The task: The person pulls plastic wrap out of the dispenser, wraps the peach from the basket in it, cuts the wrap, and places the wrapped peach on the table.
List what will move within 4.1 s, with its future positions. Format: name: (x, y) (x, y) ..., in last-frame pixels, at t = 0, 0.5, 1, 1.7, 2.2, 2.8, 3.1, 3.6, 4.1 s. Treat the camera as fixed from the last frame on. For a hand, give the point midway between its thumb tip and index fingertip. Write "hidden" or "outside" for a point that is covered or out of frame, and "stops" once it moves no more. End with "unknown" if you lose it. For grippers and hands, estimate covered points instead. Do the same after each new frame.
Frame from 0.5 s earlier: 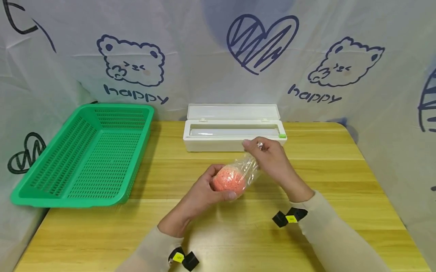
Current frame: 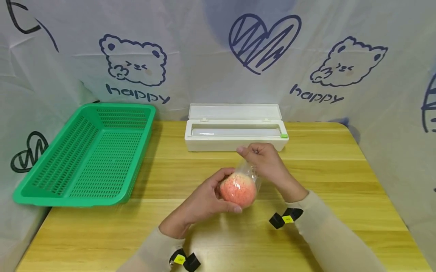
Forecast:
pink peach: (238, 190) (240, 189) (244, 190) (242, 188) (235, 170) (233, 168) (233, 166) (222, 173) (222, 175)
clear plastic wrap sheet: (244, 180) (241, 184) (244, 186) (242, 186) (235, 169) (233, 167) (233, 166) (222, 172) (222, 174)
left hand: (238, 187) (238, 185) (238, 182) (240, 187) (233, 169) (233, 166) (231, 160) (218, 155) (219, 156)
right hand: (241, 155) (232, 162) (227, 166) (226, 171) (241, 144) (238, 145) (237, 150) (224, 152) (228, 151)

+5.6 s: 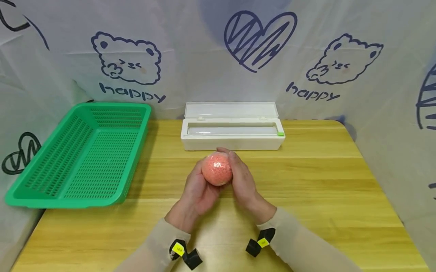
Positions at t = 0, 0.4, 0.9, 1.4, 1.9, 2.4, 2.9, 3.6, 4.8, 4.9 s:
pink peach: (217, 169) (221, 173) (221, 172) (223, 174) (227, 172) (225, 160) (229, 166) (233, 170) (229, 167) (228, 167)
clear plastic wrap sheet: (217, 168) (221, 172) (221, 171) (223, 173) (227, 171) (225, 159) (229, 165) (233, 169) (229, 167) (228, 166)
left hand: (215, 154) (215, 155) (216, 156) (221, 156) (223, 155) (222, 153) (230, 164) stops
right hand: (225, 149) (222, 151) (223, 153) (222, 157) (228, 154) (234, 143) (230, 148) (229, 153) stops

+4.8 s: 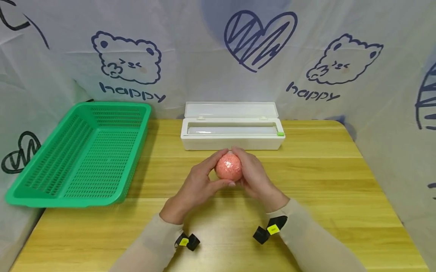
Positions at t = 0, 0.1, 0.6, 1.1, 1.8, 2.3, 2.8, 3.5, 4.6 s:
left hand: (229, 165) (229, 164) (225, 159) (221, 154) (218, 156) (219, 152) (215, 152) (224, 157) (213, 164)
right hand: (228, 150) (227, 151) (228, 150) (226, 153) (221, 153) (228, 148) (229, 152) (223, 166) (229, 168)

